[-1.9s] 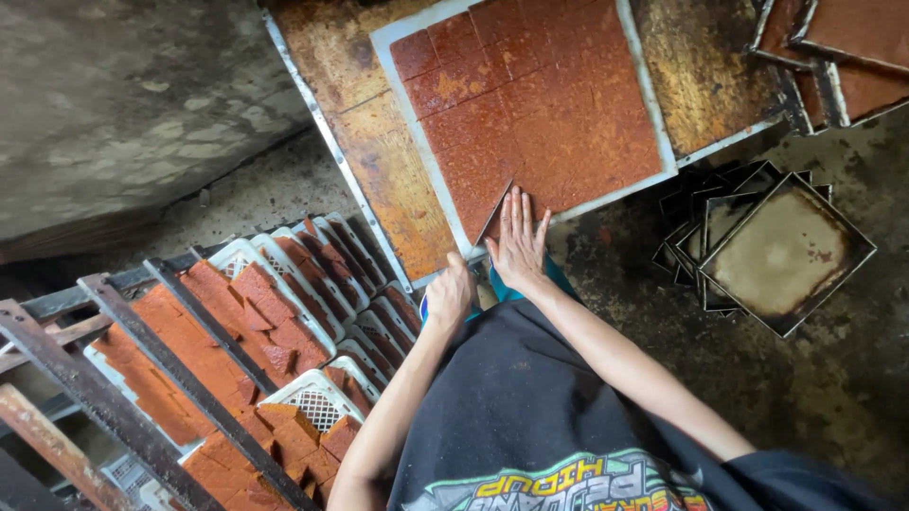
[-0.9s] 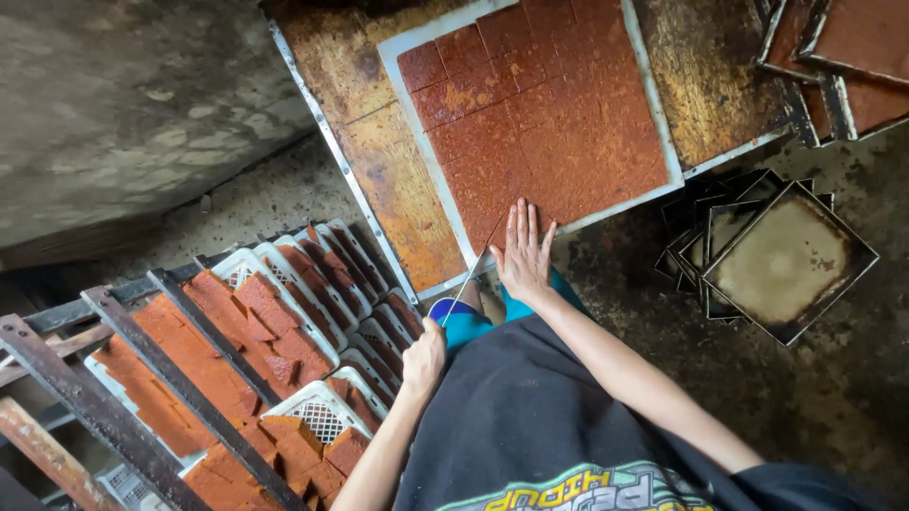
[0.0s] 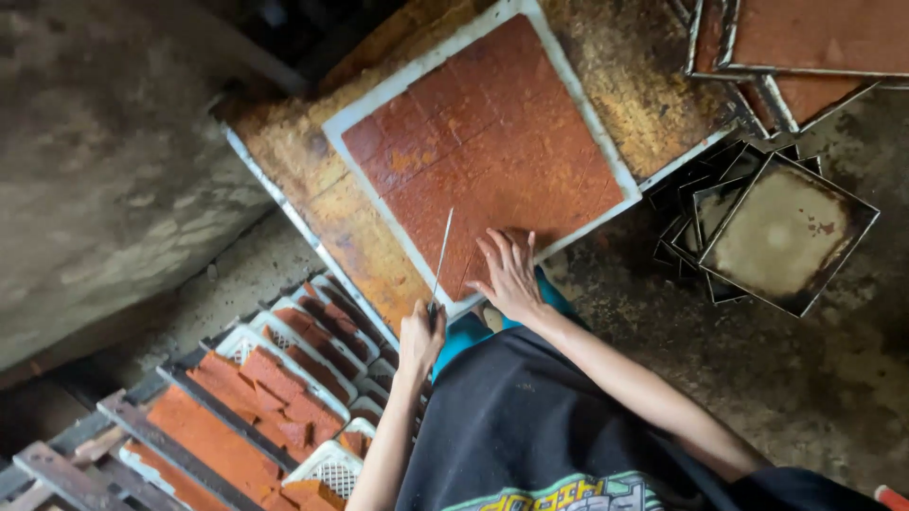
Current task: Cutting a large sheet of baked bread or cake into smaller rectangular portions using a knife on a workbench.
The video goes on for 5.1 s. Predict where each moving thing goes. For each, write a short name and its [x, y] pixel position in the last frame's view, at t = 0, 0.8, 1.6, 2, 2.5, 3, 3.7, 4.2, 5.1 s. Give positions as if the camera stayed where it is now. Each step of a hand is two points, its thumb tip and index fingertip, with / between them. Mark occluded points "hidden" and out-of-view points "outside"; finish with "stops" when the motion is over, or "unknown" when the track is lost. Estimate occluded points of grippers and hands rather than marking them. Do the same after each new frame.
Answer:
kitchen knife with dark handle: [440, 263] [518, 26] [514, 40] [506, 78] [506, 71] [498, 91] [494, 114] [489, 132] [480, 164]
left hand: [441, 308]/[433, 312] [518, 62]/[503, 74] [504, 80]/[480, 73] [494, 109]/[472, 98] [489, 110]/[472, 99] [480, 127]/[465, 116] [476, 152]/[461, 140] [474, 167]/[459, 156] [467, 197]/[450, 187]
right hand: [466, 284]/[478, 238] [521, 52]/[526, 19] [511, 61]/[525, 20] [517, 59]/[527, 18] [511, 118]/[510, 71] [504, 112]/[507, 78] [500, 175]/[492, 128] [499, 181]/[496, 131] [490, 168]/[496, 125]

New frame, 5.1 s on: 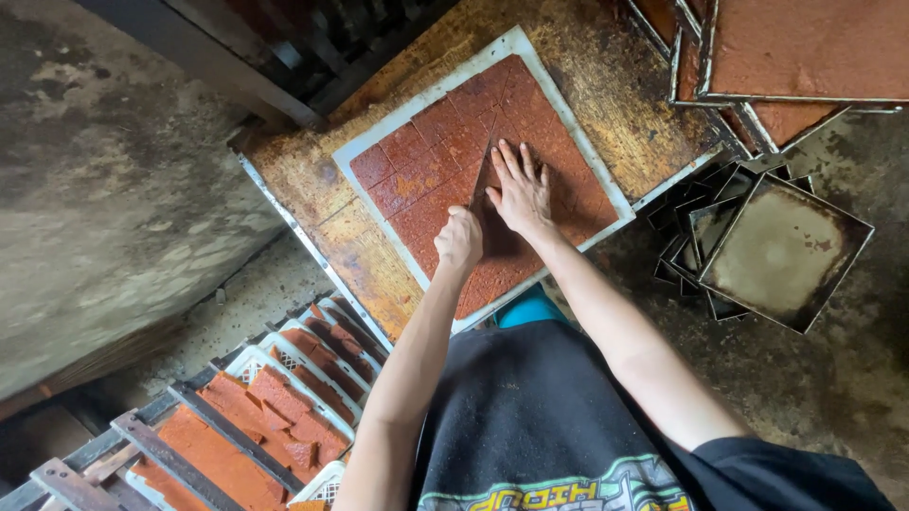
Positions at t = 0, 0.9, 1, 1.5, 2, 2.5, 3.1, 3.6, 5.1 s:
kitchen knife with dark handle: [479, 186] [467, 220] [469, 221] [465, 233] [457, 254] [458, 258] [441, 287] [426, 334] [475, 80]
left hand: [467, 216]/[450, 207] [457, 252]/[439, 240] [458, 253]/[439, 241] [457, 267]/[438, 255] [450, 287]/[431, 274] [450, 290]/[430, 277] [433, 323]/[415, 313] [410, 381]/[409, 383] [472, 115]/[461, 116]
right hand: [488, 189]/[492, 149] [486, 188]/[496, 148] [483, 202]/[485, 179] [470, 267]/[463, 251] [471, 266]/[462, 248] [465, 309]/[455, 288] [461, 303]/[447, 281] [461, 304]/[444, 279] [496, 133]/[477, 78]

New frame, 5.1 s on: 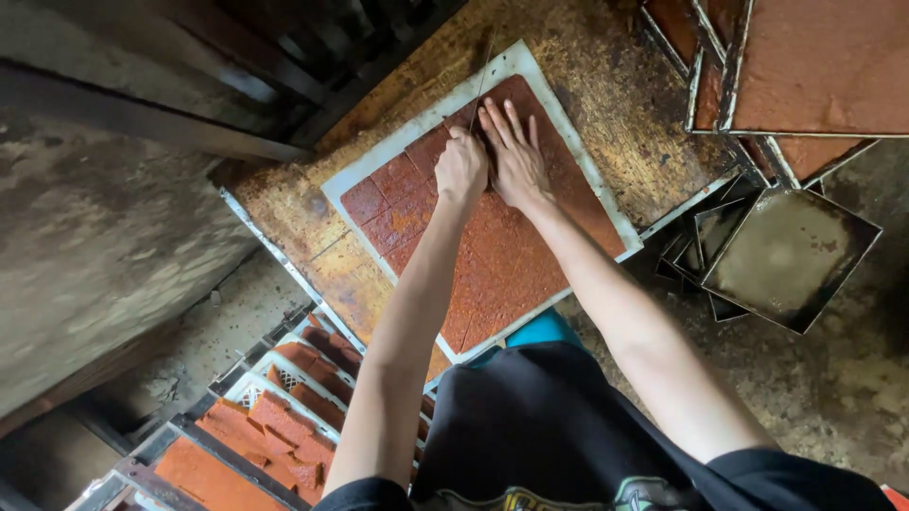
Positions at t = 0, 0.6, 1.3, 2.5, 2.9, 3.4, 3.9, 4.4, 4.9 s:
kitchen knife with dark handle: [477, 104] [474, 111] [469, 152] [461, 196] [455, 221] [447, 253] [445, 255] [440, 277] [425, 310]
left hand: [475, 142]/[462, 143] [459, 154]/[443, 138] [463, 187]/[437, 174] [448, 237]/[431, 222] [445, 256]/[426, 241] [443, 280]/[419, 271] [441, 287]/[419, 274] [433, 311]/[413, 297] [424, 345]/[408, 340]
right hand: [502, 165]/[481, 110] [478, 158]/[476, 113] [478, 152]/[478, 111] [466, 266]/[459, 226] [464, 265]/[459, 227] [457, 265]/[456, 226] [451, 330]/[443, 294] [445, 327]/[441, 291] [440, 326]/[436, 291]

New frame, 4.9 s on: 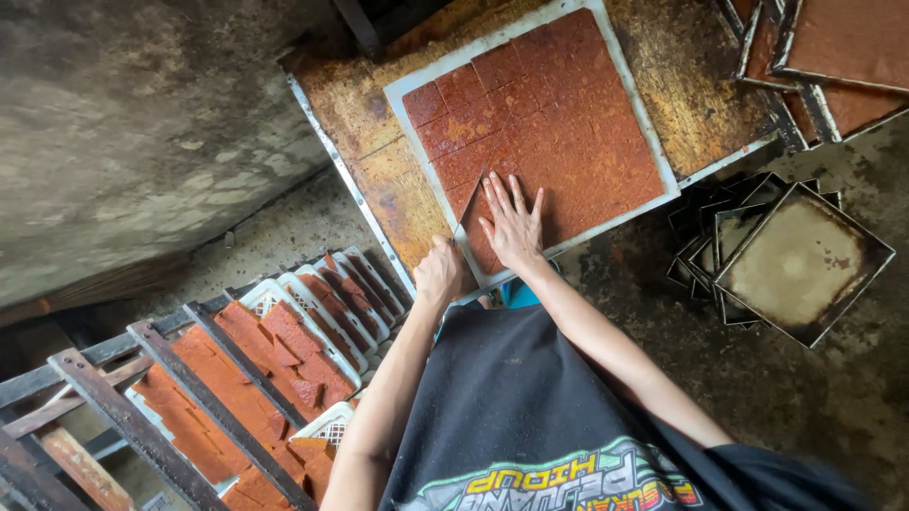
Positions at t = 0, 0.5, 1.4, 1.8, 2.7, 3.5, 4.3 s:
kitchen knife with dark handle: [462, 217] [458, 225] [428, 193] [496, 56] [503, 47] [490, 81] [481, 106]
left hand: [455, 251]/[439, 246] [449, 259]/[436, 259] [432, 233]/[420, 242] [498, 79]/[483, 87] [493, 81]/[475, 71] [480, 113]/[460, 106] [463, 143]/[452, 128]
right hand: [480, 218]/[484, 179] [470, 239]/[468, 205] [433, 198]/[450, 151] [507, 107]/[508, 49] [508, 90]/[506, 42] [497, 89]/[506, 41] [482, 164]/[479, 123]

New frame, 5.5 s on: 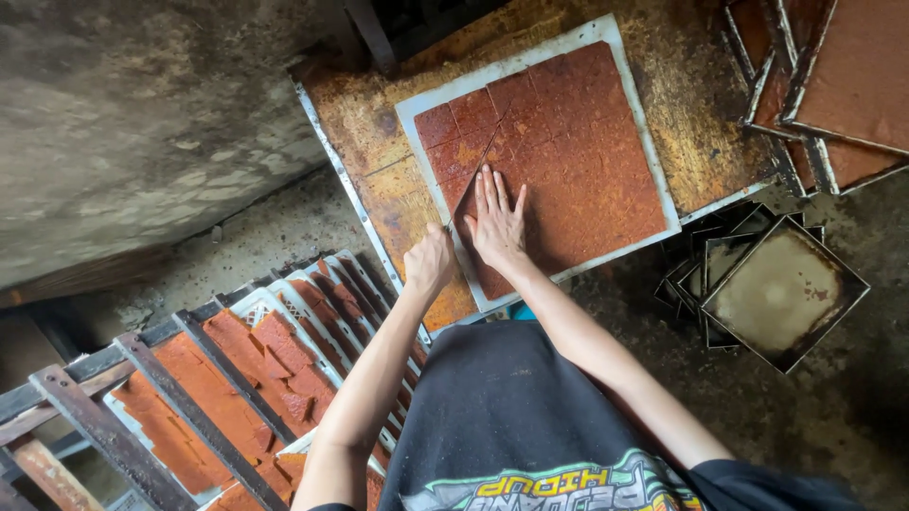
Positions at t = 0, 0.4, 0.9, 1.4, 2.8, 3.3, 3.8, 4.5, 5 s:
kitchen knife with dark handle: [457, 209] [445, 222] [428, 254] [422, 191] [470, 134] [452, 167] [436, 185] [412, 230] [427, 120]
left hand: [446, 238]/[430, 233] [431, 261]/[417, 257] [416, 295]/[403, 300] [425, 230]/[415, 241] [459, 169]/[439, 167] [446, 191]/[428, 196] [429, 220]/[409, 214] [398, 269]/[387, 274] [429, 148]/[412, 158]
right hand: [465, 218]/[477, 174] [467, 214]/[479, 173] [464, 212]/[479, 176] [437, 190]/[452, 146] [471, 150]/[483, 112] [454, 181]/[466, 136] [446, 200]/[451, 160] [446, 201]/[451, 163] [432, 168]/[440, 124]

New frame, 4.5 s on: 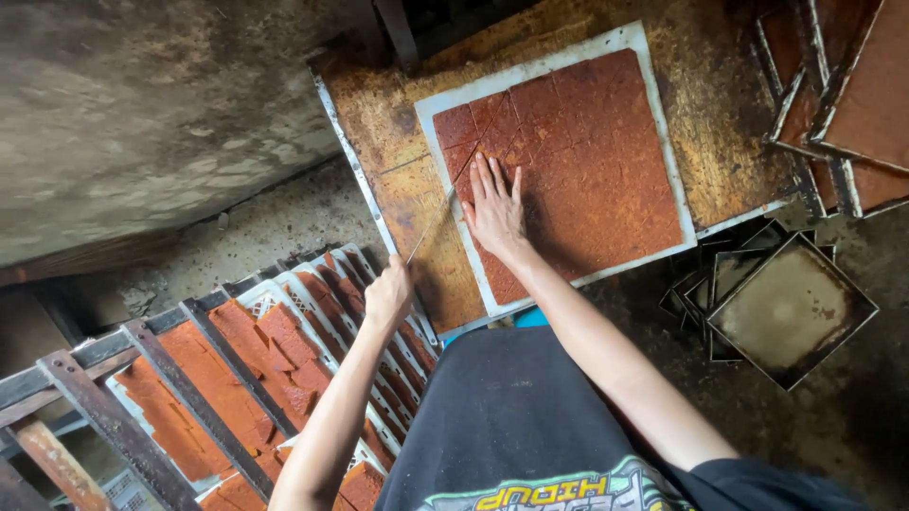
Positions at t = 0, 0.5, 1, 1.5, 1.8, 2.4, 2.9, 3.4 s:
kitchen knife with dark handle: [426, 231] [449, 122] [458, 114] [453, 128] [444, 146] [411, 203] [403, 208] [416, 211]
left hand: [411, 271]/[398, 274] [449, 150]/[431, 159] [458, 136]/[439, 147] [445, 156]/[429, 165] [437, 177]/[418, 184] [403, 235]/[385, 246] [414, 246]/[404, 260] [424, 255]/[409, 256]
right hand: [464, 204]/[470, 167] [451, 170]/[462, 126] [455, 170]/[461, 120] [449, 164]/[464, 119] [448, 163]/[462, 121] [448, 165]/[462, 132] [430, 152]/[423, 122] [433, 160]/[432, 105]

